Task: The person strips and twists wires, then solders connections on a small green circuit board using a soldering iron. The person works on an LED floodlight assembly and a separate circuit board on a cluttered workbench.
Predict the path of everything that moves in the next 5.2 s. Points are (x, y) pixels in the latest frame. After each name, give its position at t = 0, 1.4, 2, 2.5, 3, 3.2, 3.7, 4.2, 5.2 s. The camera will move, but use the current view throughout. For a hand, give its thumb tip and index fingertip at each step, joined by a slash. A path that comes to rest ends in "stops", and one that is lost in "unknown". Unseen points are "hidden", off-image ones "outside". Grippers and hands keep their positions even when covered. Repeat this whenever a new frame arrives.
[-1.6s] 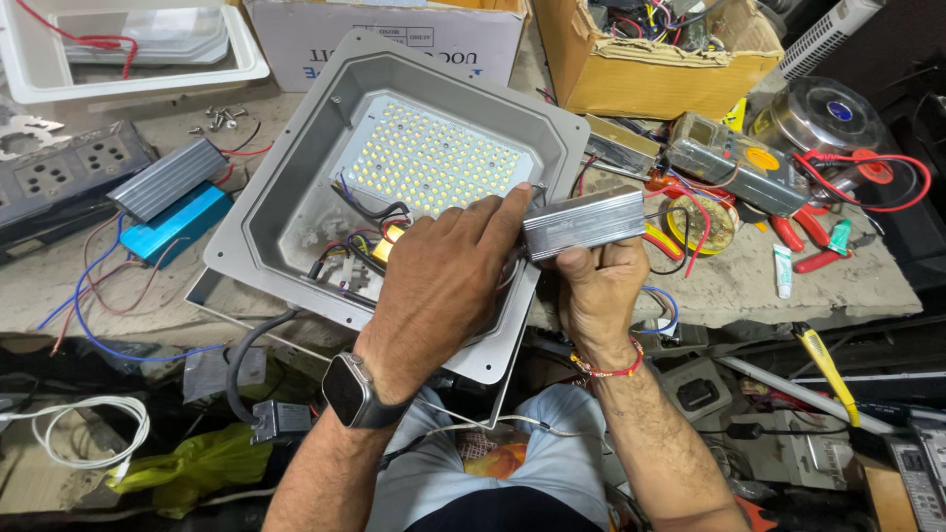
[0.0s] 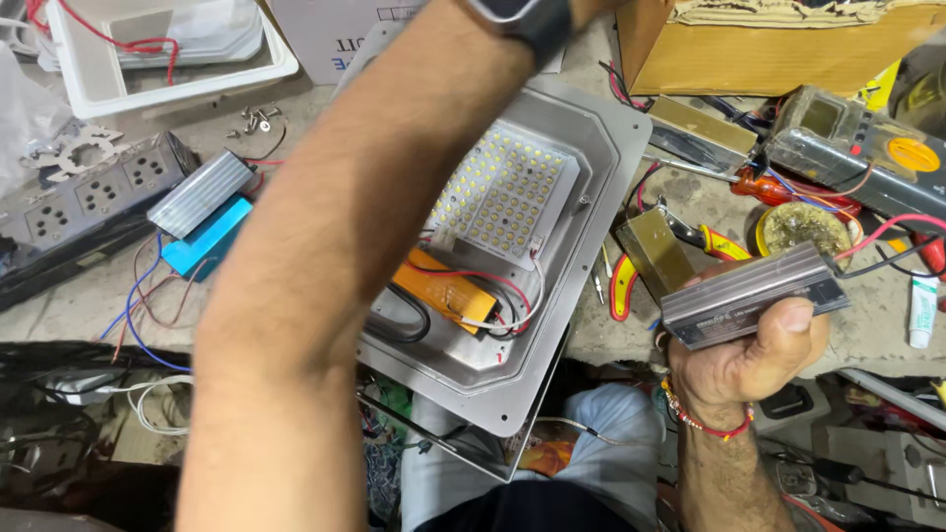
silver LED driver with red and black wires: (751, 296) (585, 384) outside outside hidden hidden hidden hidden hidden
red and yellow wire stripper: (683, 236) (683, 236) (683, 236) (685, 133) outside outside outside (534, 519) (580, 503)
left hand: (657, 46)/(645, 17) (708, 319)/(649, 290) (370, 397)/(450, 422) outside (250, 486)/(288, 482) (305, 490)/(328, 486) (450, 481)/(463, 470) (487, 481)/(491, 477) (544, 514)/(502, 531)
right hand: (804, 312)/(731, 284) (565, 354)/(598, 346) (697, 214)/(704, 181) (731, 134)/(752, 114) (783, 432)/(770, 401) outside outside/(531, 477) outside/(513, 478) outside/(562, 499)

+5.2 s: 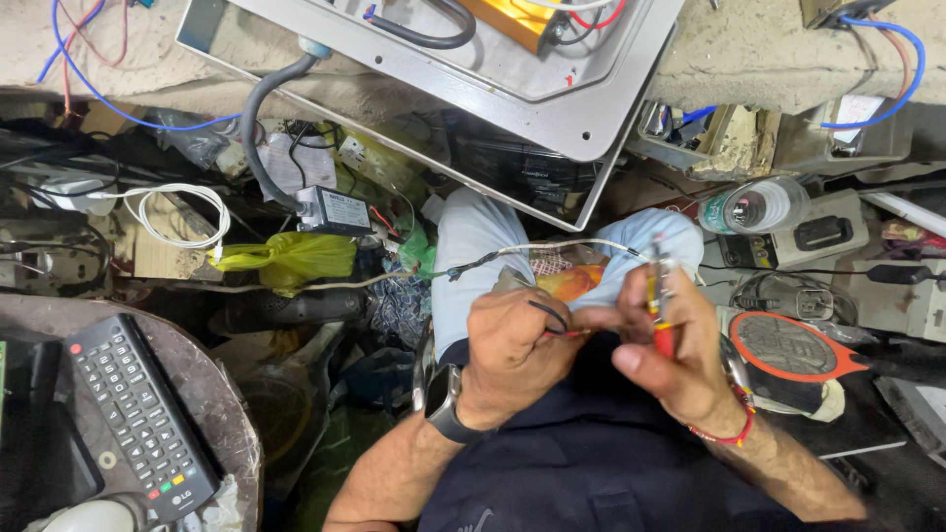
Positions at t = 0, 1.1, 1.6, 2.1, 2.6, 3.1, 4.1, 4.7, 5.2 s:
red and yellow wire stripper: (661, 303) (665, 307) (661, 322) (661, 328) (738, 290) (677, 325) (635, 337) (640, 333) (643, 338)
left hand: (609, 313)/(562, 325) (616, 292)/(623, 277) (611, 295)/(612, 277) (626, 331)/(610, 280) (640, 336)/(579, 328) (540, 290)/(591, 262) (583, 305)/(542, 183) (600, 295)/(601, 303) (613, 339)/(592, 308)
right hand: (625, 363)/(625, 301) (658, 343)/(653, 267) (646, 369)/(643, 280) (651, 379)/(643, 316) (712, 336)/(703, 296) (656, 381)/(636, 291) (629, 377)/(632, 311) (629, 371)/(642, 321) (633, 381)/(644, 331)

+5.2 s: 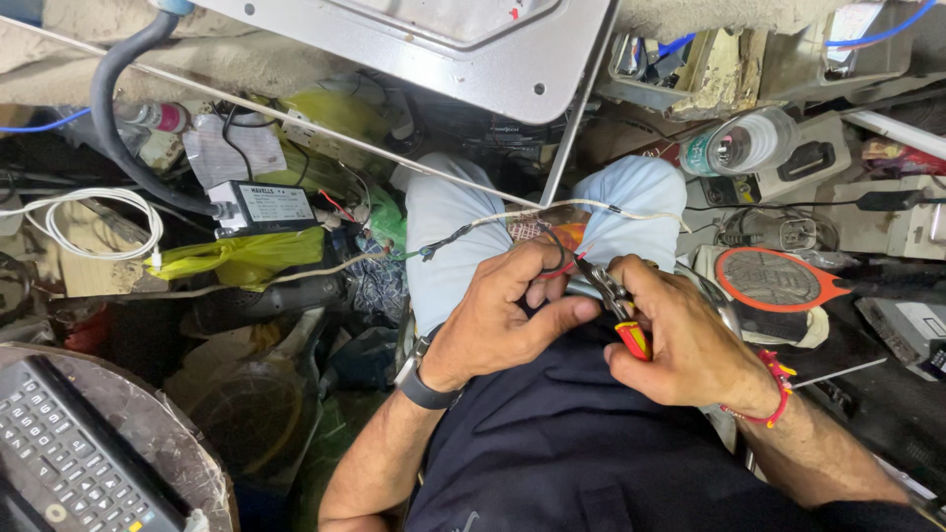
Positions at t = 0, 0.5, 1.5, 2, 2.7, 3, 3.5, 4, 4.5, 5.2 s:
red and yellow wire stripper: (619, 307) (676, 253) outside hidden hidden hidden hidden hidden hidden hidden
left hand: (588, 313)/(562, 282) (604, 278)/(572, 267) unknown
right hand: (614, 351)/(620, 297) (641, 320)/(651, 245) outside outside outside (729, 4)/outside outside outside (832, 8)/(834, 15) outside

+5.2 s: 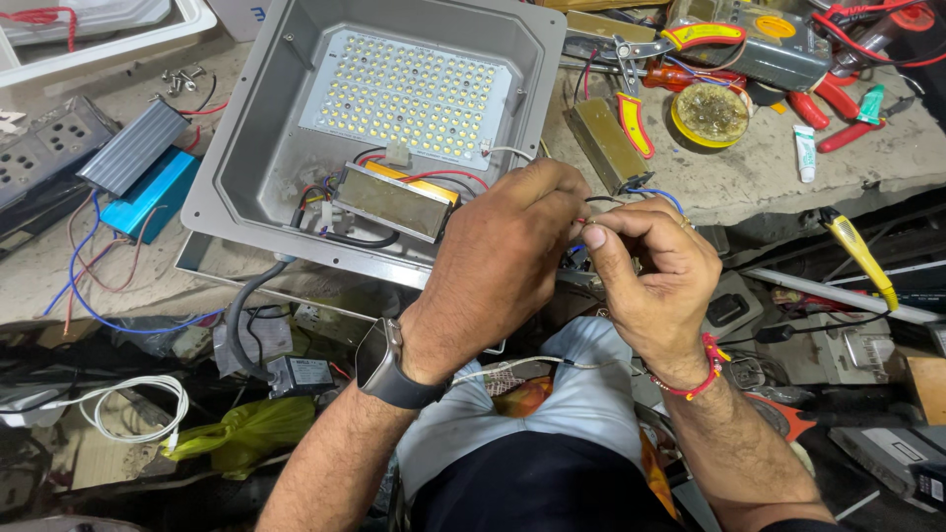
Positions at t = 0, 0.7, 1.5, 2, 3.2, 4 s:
white LED panel wire: (519, 154) (518, 154) (518, 158) (515, 163) (526, 173) (526, 171)
left hand: (568, 233)/(577, 217) (554, 241)/(568, 224) (564, 238)/(572, 220) (566, 241)/(577, 221) (560, 256)/(571, 238) (535, 267)/(565, 229)
right hand: (589, 230)/(597, 222) (593, 224)/(601, 235) (596, 228)/(590, 219) (581, 230)/(579, 216) (586, 241)/(597, 244) (598, 252)/(604, 239)

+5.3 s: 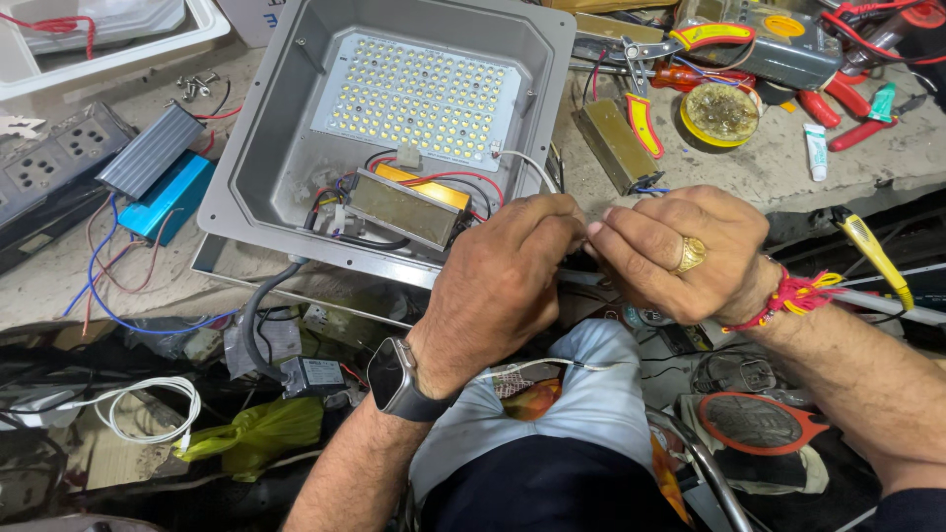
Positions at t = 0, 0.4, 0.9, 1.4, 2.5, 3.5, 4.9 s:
left hand: (545, 262)/(570, 232) (556, 266)/(579, 229) (548, 260)/(575, 227) (548, 260)/(572, 226) (545, 261)/(572, 224) (555, 237)/(574, 217) (533, 234)/(522, 225)
right hand: (607, 233)/(599, 225) (586, 245)/(576, 240) (621, 237)/(600, 222) (600, 261)/(592, 249) (603, 242)/(600, 223) (589, 229)/(581, 242) (562, 204)/(552, 194)

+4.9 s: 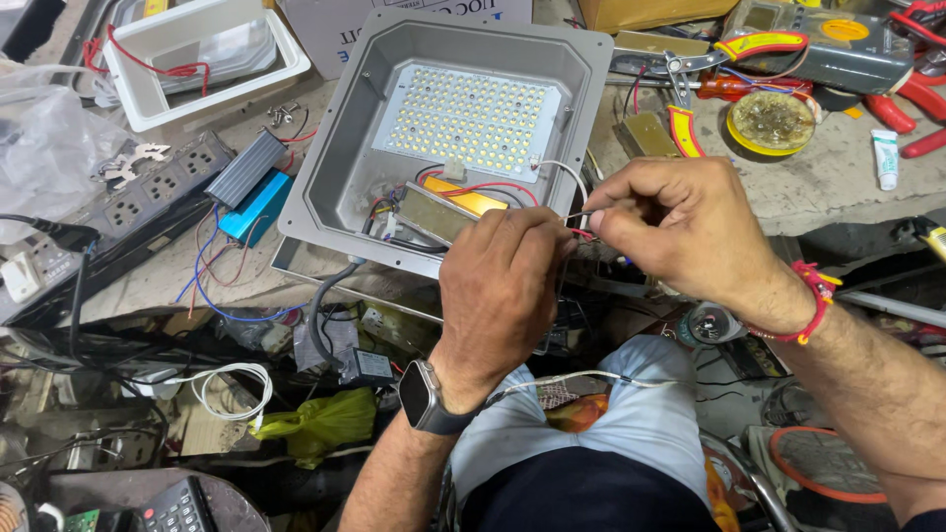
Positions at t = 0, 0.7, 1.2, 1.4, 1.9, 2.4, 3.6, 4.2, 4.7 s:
white LED panel wire: (573, 174) (567, 181) (569, 188) (566, 186) (568, 188) (562, 195) (572, 186) stops
left hand: (569, 244)/(559, 236) (563, 246)/(558, 230) (560, 248)/(556, 238) (557, 244)/(555, 235) (556, 244)/(546, 239) (552, 235)/(540, 254) (558, 224)/(538, 264) (552, 258)/(544, 244) (546, 249)/(540, 211)
right hand: (600, 219)/(592, 211) (601, 228)/(593, 223) (585, 248)/(585, 228) (584, 246)/(577, 237) (580, 253)/(576, 235) (565, 251)/(575, 243) (572, 242)/(584, 231) stops

